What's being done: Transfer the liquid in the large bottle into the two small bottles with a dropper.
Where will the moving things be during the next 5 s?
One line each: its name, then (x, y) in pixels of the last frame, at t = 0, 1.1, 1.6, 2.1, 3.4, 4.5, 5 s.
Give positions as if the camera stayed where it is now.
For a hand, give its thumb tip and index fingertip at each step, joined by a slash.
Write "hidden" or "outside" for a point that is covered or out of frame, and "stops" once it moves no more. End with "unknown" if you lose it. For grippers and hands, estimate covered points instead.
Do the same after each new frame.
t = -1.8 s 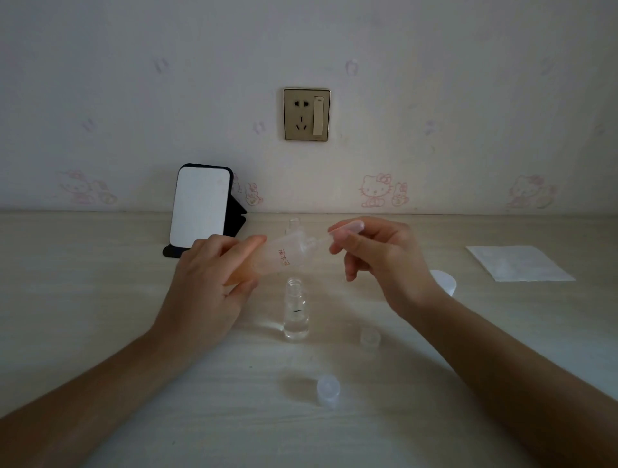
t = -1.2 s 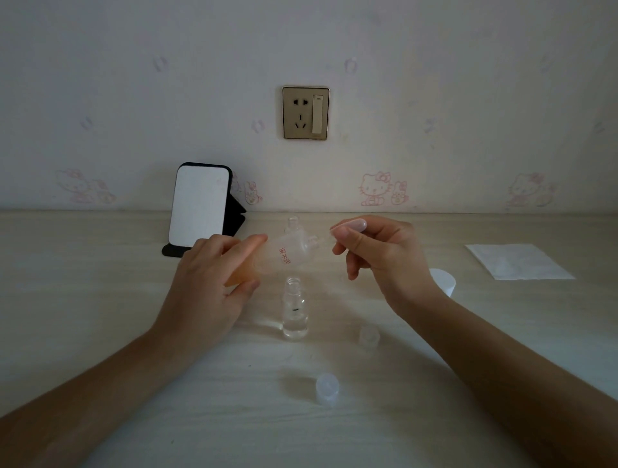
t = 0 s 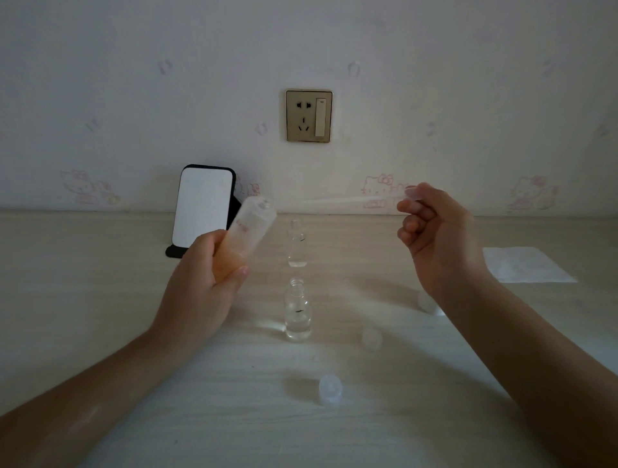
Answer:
large frosted orange bottle: (241, 239) (236, 242) (236, 242) (236, 242) (236, 242) (248, 252) (263, 263)
plastic dropper: (359, 200) (367, 216) (370, 218) (366, 225) (367, 219) (365, 207) (327, 240)
small clear bottle: (297, 313) (296, 308) (280, 286) (278, 294) (295, 308) stops
left hand: (246, 267)/(233, 237) (321, 343)/(293, 290) (290, 303)/(279, 275) (298, 310)/(291, 277) (227, 237)/(227, 242) (249, 275)/(249, 233) (256, 285)/(257, 242)
right hand: (412, 190)/(409, 194) (415, 193)/(412, 198) (425, 187)/(421, 196) (410, 190)/(406, 202) (416, 191)/(410, 201) (420, 191)/(413, 197) (367, 212)/(357, 224)

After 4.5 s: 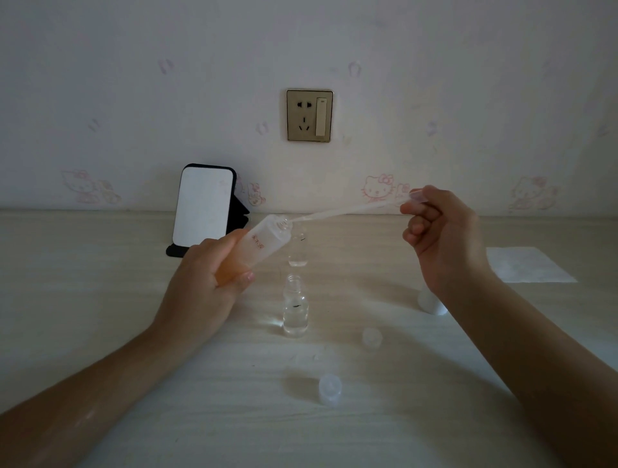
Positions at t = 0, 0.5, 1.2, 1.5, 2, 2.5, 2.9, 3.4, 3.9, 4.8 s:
large frosted orange bottle: (248, 251) (263, 262) (269, 261) (269, 262) (268, 261) (243, 243) stops
plastic dropper: (365, 206) (327, 239) (316, 245) (316, 245) (315, 243) (354, 201) (364, 217) (369, 223) stops
small clear bottle: (295, 308) (295, 308) (295, 308) (295, 308) (295, 308) (295, 308) (295, 308) (295, 308) (283, 292) (280, 292)
left hand: (250, 274)/(250, 232) (257, 285)/(258, 241) (264, 282)/(261, 239) (264, 285)/(262, 241) (264, 286)/(262, 239) (249, 267)/(243, 228) (252, 267)/(238, 242) (262, 275)/(255, 260) (295, 311)/(280, 279) (290, 310)/(292, 279)
right hand: (420, 191)/(413, 196) (367, 212)/(357, 223) (342, 234)/(339, 245) (342, 235)/(338, 244) (343, 233)/(338, 241) (414, 189)/(410, 196) (417, 191)/(410, 200) (422, 191)/(417, 204) (424, 191)/(420, 205) (421, 186)/(418, 202)

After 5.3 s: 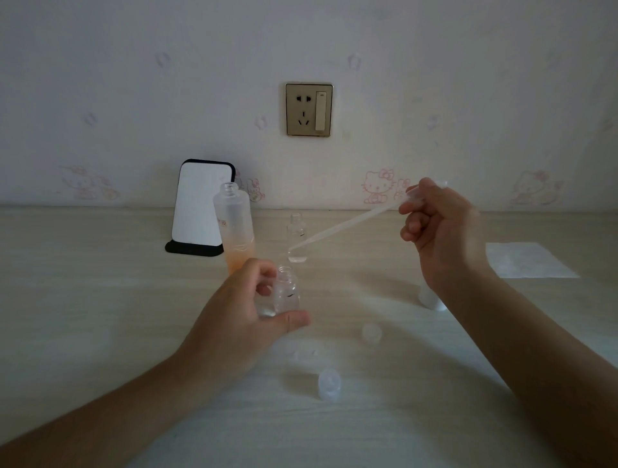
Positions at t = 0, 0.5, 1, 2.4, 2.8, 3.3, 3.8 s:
large frosted orange bottle: (236, 237) (236, 237) (234, 238) (263, 253) (262, 254) (260, 253) (224, 236)
plastic dropper: (366, 216) (363, 216) (361, 210) (309, 240) (310, 239) (315, 231) (363, 201)
left hand: (311, 319)/(284, 281) (216, 223)/(186, 192) (243, 259)/(237, 223) (257, 274)/(259, 233) (256, 275)/(256, 231) (259, 274)/(257, 230) (235, 249)/(224, 216)
right hand: (418, 182)/(411, 194) (416, 185)/(405, 197) (416, 188)/(406, 195) (336, 225)/(325, 235) (335, 225)/(327, 235) (346, 213)/(339, 222) (420, 182)/(413, 189)

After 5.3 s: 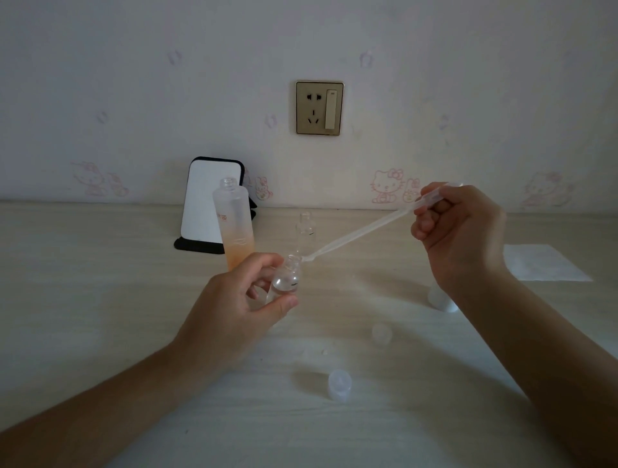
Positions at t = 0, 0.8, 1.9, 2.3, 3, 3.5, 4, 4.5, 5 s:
large frosted orange bottle: (236, 232) (236, 232) (236, 234) (239, 237) (257, 247) (262, 248) (259, 248) (234, 235) (233, 229)
plastic dropper: (379, 224) (371, 230) (371, 211) (376, 201) (333, 222) (320, 231) (338, 214) (363, 200) (373, 205)
small clear bottle: (284, 283) (285, 286) (293, 297) stops
left hand: (298, 303)/(294, 264) (300, 308)/(304, 269) (258, 257)/(242, 226) (247, 255)/(239, 218) (254, 264)/(251, 223) (261, 267)/(256, 226) (261, 265)/(254, 223) (251, 252)/(238, 230) (245, 251)/(240, 244)
right hand: (435, 199)/(428, 201) (418, 190)/(414, 198) (422, 187)/(414, 192) (433, 182)/(428, 187) (368, 206)/(361, 212) (351, 218)/(345, 227) (373, 202)/(366, 206) (419, 185)/(413, 188) (429, 182)/(423, 192)

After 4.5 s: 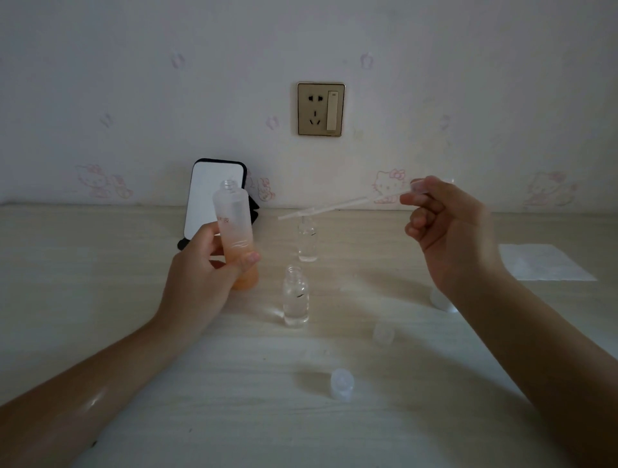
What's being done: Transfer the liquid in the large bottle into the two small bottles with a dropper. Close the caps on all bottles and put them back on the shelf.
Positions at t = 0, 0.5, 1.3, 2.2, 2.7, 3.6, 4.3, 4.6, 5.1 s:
plastic dropper: (365, 201) (375, 205) (379, 219) (370, 238) (361, 422) (364, 413) stops
small clear bottle: (295, 297) (295, 297) (291, 287) (273, 273) (274, 270) (311, 261) (320, 280) (319, 278) (314, 274)
small translucent cap: (383, 333) (383, 333) (383, 333) (383, 333) (383, 333) (357, 250) (333, 256) (327, 252) (328, 247)
left hand: (254, 253)/(240, 231) (248, 251)/(243, 245) (309, 311)/(299, 274) (289, 283)/(277, 256) (288, 278)/(278, 257) (322, 281)/(318, 243) (326, 298)/(327, 255) (327, 293)/(327, 256) (326, 288)/(329, 246)
right hand: (420, 185)/(414, 188) (430, 182)/(425, 192) (426, 186)/(419, 198) (449, 239)/(453, 251) (437, 426)/(430, 414) (354, 261)/(353, 247) (337, 263)/(326, 246) (305, 232)/(367, 267) (307, 243)/(347, 257)

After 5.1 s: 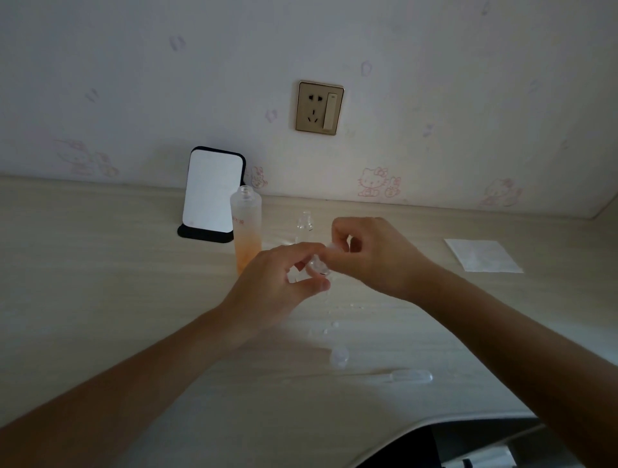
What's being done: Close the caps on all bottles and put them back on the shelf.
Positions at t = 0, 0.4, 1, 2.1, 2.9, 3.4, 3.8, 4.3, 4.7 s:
small clear bottle: (315, 268) (317, 270) (316, 271) (188, 267) (199, 273) stops
small clear bottle: (305, 229) (305, 229) (305, 229) (305, 229) (304, 230) (335, 285) (334, 291) (337, 293) (341, 297)
small translucent cap: (333, 251) (332, 253) (336, 255) (187, 245) (191, 248) stops
small translucent cap: (339, 357) (339, 357) (339, 357) (342, 344) (373, 302) (375, 257) (354, 277) (362, 279) (362, 284)
left hand: (328, 282)/(331, 247) (330, 283)/(334, 259) (332, 286)/(334, 255) (207, 274)/(193, 259) (320, 236)/(296, 217) (348, 299)/(352, 270) (348, 305)/(346, 279) (352, 306)/(354, 277) (354, 312)/(358, 283)
right hand: (317, 249)/(347, 259) (313, 244)/(354, 263) (327, 257)/(356, 271) (336, 353)/(332, 343) (365, 309)/(370, 304) (370, 263)/(370, 256) (346, 274)/(360, 281) (351, 276)/(388, 286) (347, 277)/(389, 299)

